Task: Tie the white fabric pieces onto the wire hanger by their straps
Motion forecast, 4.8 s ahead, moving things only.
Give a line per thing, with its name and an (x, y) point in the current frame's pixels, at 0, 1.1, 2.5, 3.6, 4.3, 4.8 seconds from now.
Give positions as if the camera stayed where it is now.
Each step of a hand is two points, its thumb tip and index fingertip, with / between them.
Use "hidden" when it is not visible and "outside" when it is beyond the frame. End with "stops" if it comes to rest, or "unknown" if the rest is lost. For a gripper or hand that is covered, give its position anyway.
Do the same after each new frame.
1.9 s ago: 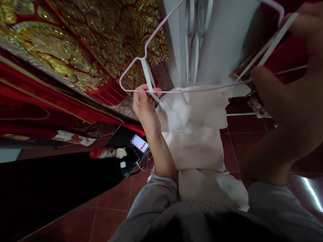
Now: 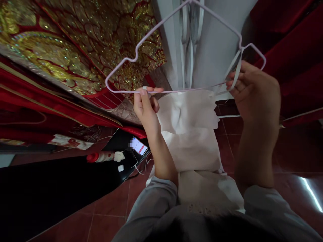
pink wire hanger: (187, 89) (190, 90) (201, 87) (202, 89) (197, 89) (198, 90)
left hand: (142, 84)/(151, 94) (121, 100)/(119, 95) (142, 83)/(111, 78) (158, 91)/(159, 90) (149, 91)/(157, 90) (149, 89)/(156, 92)
right hand: (239, 79)/(238, 69) (204, 103)/(206, 88) (283, 61)/(297, 47) (198, 104)/(199, 100) (198, 106)/(198, 103) (241, 70)/(234, 57)

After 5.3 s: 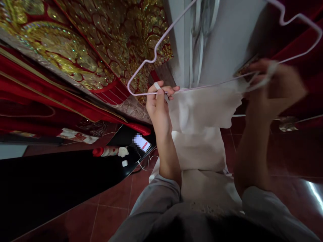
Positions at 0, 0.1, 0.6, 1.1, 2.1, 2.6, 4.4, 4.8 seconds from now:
pink wire hanger: (212, 85) (206, 86) (211, 88) (208, 88) (212, 86) (210, 87) (205, 86) (213, 86)
left hand: (158, 85)/(162, 85) (156, 91)/(158, 86) (142, 73)/(133, 71) (133, 73)/(118, 67) (152, 84)/(155, 86) unknown
right hand: (232, 79)/(232, 59) (220, 91)/(222, 73) (208, 105)/(216, 86) (200, 111)/(208, 88) (260, 56)/(300, 5) (204, 107)/(205, 89) (262, 66)/(306, 9) (217, 98)/(231, 72)

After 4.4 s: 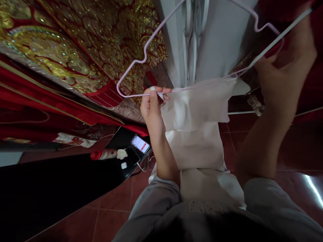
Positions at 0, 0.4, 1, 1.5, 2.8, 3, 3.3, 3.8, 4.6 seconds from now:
pink wire hanger: (199, 85) (207, 85) (206, 88) (206, 87) (206, 86) (199, 88) (198, 87) (202, 88) (194, 89)
left hand: (153, 88)/(161, 92) (155, 89)/(163, 92) (119, 92)/(112, 80) (136, 69)/(138, 75) (143, 86)/(151, 92) (146, 89)/(151, 91) (155, 96)/(159, 100) unknown
right hand: (254, 64)/(294, 7) (212, 97)/(224, 71) (200, 110)/(206, 88) (200, 109)/(207, 87) (284, 35)/outside (208, 97)/(209, 86) (203, 99)/(204, 87) (215, 92)/(210, 87) (223, 90)/(225, 87)

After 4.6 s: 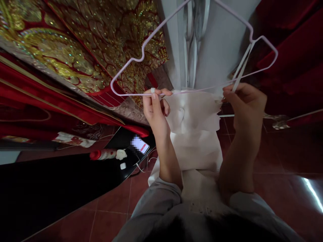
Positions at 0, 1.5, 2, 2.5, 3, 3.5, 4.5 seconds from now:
pink wire hanger: (194, 91) (212, 87) (203, 88) (201, 87) (198, 88) (201, 88) (192, 88)
left hand: (153, 92)/(160, 95) (159, 76)/(148, 73) (141, 88)/(136, 83) (150, 87)/(154, 88) (153, 87)/(154, 90) (156, 91)/(157, 91) (137, 83)/(149, 89)
right hand: (223, 92)/(225, 89) (207, 102)/(212, 87) (203, 104)/(205, 87) unknown

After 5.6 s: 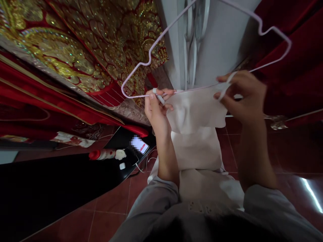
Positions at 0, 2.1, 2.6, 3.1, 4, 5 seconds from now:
pink wire hanger: (202, 87) (210, 88) (203, 89) (204, 88) (200, 88) (207, 88)
left hand: (151, 90)/(161, 93) (148, 88)/(147, 91) (154, 93)/(167, 104) (130, 89)/(137, 87) (138, 87)/(145, 95) (149, 76)/(143, 71)
right hand: (221, 91)/(226, 78) (256, 62)/(270, 39) (198, 107)/(198, 90) (201, 105)/(201, 89) (271, 52)/(314, 8) (215, 95)/(231, 72)

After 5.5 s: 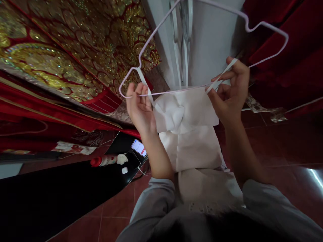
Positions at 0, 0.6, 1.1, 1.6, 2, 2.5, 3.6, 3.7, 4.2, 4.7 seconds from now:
pink wire hanger: (199, 87) (206, 83) (198, 85) (200, 87) (195, 89) (190, 89) (190, 87) (189, 88) (193, 87) (206, 83)
left hand: (130, 88)/(132, 84) (133, 88)/(137, 93) (134, 90)/(135, 95) (152, 96)/(153, 97) (105, 90)/(99, 79) (140, 90)/(149, 88) (149, 88)/(153, 93) (149, 89)/(153, 93) (153, 89)/(155, 94) (146, 108)/(154, 103)
right hand: (207, 91)/(227, 61) (255, 64)/(312, 12) (230, 61)/(246, 24) (196, 104)/(194, 89) (196, 104)/(193, 90) (195, 106)/(191, 90) (229, 38)/(230, 24) (224, 51)/(226, 35) (283, 65)/(302, 41) (205, 93)/(218, 63)

